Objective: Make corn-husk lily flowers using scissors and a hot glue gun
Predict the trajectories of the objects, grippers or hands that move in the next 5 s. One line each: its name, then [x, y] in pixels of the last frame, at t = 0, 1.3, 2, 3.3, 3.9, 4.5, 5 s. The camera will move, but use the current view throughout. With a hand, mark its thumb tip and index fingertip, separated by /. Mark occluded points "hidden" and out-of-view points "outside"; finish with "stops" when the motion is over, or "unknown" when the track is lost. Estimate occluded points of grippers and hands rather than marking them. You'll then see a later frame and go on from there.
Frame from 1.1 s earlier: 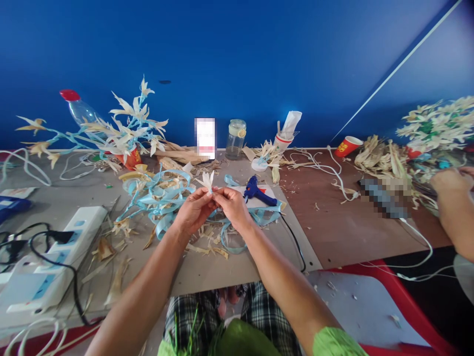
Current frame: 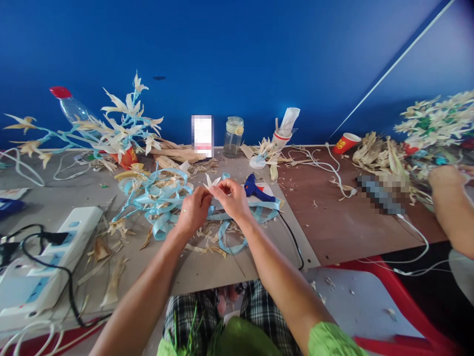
thin wooden stick: hidden hidden hidden hidden hidden [288, 196] [253, 179]
left hand: [210, 196]/[211, 199] [207, 195]/[208, 197] [202, 192]/[201, 195] [214, 199]/[212, 200] [214, 199]/[213, 201] [212, 198]/[212, 200] [206, 191]/[204, 194]
right hand: [212, 187]/[217, 193] [216, 190]/[216, 195] [248, 172]/[247, 179] [281, 210]/[276, 209] [300, 212]/[290, 198] [315, 151]/[310, 152] [307, 158]/[297, 157]

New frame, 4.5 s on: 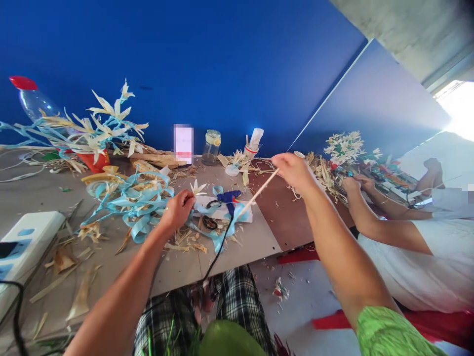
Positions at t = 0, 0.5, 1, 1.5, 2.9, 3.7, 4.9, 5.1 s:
white corn-husk lily flower: [197, 189] [186, 183] [184, 183] [188, 184] [196, 190] [199, 195] [206, 199] [207, 200]
thin wooden stick: [257, 195] [231, 182] [223, 182] [205, 182] hidden hidden hidden hidden
left hand: [195, 199]/[194, 201] [189, 193]/[187, 195] [189, 191]/[185, 195] [186, 194]/[186, 198] [189, 197]/[190, 202] [191, 200]/[194, 204] [204, 203]/[205, 207] [204, 204]/[204, 207]
right hand: [274, 161]/[271, 161] [269, 166]/[262, 165] [252, 171]/[249, 173] [213, 169]/[214, 161] [201, 184]/[205, 202] [201, 189]/[205, 211] [209, 187]/[212, 211] [209, 188]/[215, 211]

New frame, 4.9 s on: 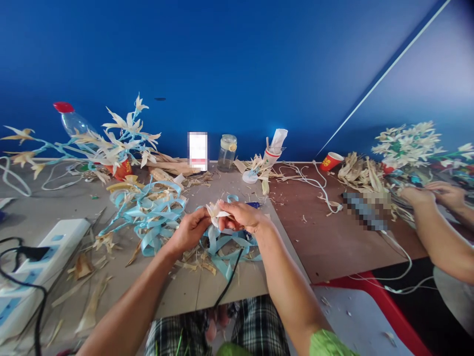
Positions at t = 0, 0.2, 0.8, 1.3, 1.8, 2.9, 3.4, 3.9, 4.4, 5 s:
white corn-husk lily flower: [216, 214] [217, 216] [216, 213] [220, 218] [220, 220] [216, 210] [202, 195] [202, 196] [205, 198] [194, 192]
thin wooden stick: hidden hidden [240, 208] [240, 205] [241, 202] [238, 205] [230, 233] [230, 235] [233, 238] [243, 218]
left hand: [213, 219]/[215, 223] [213, 219]/[214, 223] [213, 221]/[216, 224] [216, 224]/[217, 228] [217, 225]/[213, 231] [211, 218]/[206, 223] [197, 208]/[197, 211] [198, 209]/[199, 210] [199, 210]/[201, 211] [193, 205]/[193, 208]
right hand: [218, 201]/[221, 229] [218, 203]/[225, 230] [231, 194]/[226, 220] [220, 212]/[229, 235] [238, 191]/[234, 216] [235, 197]/[236, 222] [207, 199]/[208, 222] [209, 200]/[207, 224] [210, 202]/[214, 224] [237, 183]/[232, 200]

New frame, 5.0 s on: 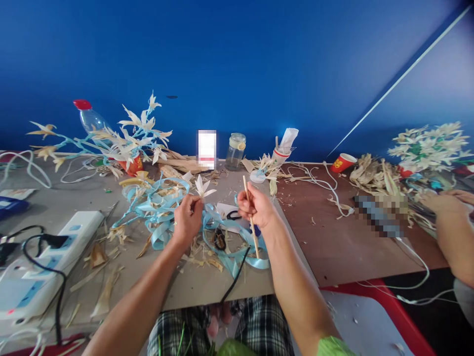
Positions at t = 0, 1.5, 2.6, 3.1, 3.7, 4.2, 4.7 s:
white corn-husk lily flower: [203, 189] [201, 189] [201, 192] [206, 198] [203, 201] stops
thin wooden stick: [251, 217] [247, 187] stops
left hand: [201, 201]/[201, 205] [205, 199]/[201, 203] [210, 203]/[205, 208] [208, 211]/[210, 207] [205, 212]/[208, 207] [208, 207]/[207, 212] [203, 212]/[205, 207]
right hand: [246, 181]/[241, 198] [218, 192]/[218, 187] [212, 208]/[209, 210] [212, 214]/[209, 217] [207, 217]/[208, 220] [208, 215]/[205, 219] [208, 218]/[209, 223]

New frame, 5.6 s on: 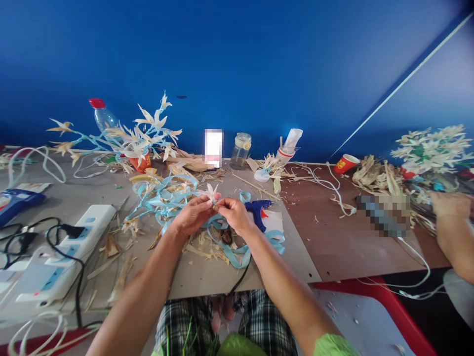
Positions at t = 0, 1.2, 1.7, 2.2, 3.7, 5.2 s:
light blue ribbon strip: [237, 252] [229, 246] [228, 247] [230, 248] [232, 248] [241, 246]
left hand: [213, 202]/[214, 201] [216, 199]/[211, 209] [222, 204]/[215, 211] [219, 205]/[210, 212] [218, 202]/[211, 204] [222, 210]/[214, 209]
right hand: [215, 207]/[215, 211] [218, 203]/[220, 207] [219, 205]/[223, 206] [215, 211]/[219, 213] [216, 206]/[220, 210] [251, 214]/[261, 199]

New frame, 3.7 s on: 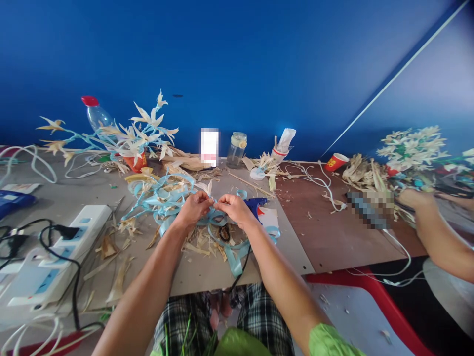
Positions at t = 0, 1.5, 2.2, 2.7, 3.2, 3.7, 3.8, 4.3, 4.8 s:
blue hot glue gun: [255, 205] [252, 205] [305, 193] [346, 183] [264, 213] [250, 215] [248, 215] [244, 216] [243, 216]
light blue ribbon strip: [230, 244] [239, 242] [244, 236] [245, 238] [245, 244] [245, 247] stops
right hand: [214, 204]/[218, 207] [247, 212]/[257, 197] [314, 182]/[310, 181] [366, 181]/[357, 171] [258, 220]/[257, 230] [243, 224]/[246, 235] [242, 224]/[246, 235] [239, 225]/[243, 233] [238, 225]/[233, 221]

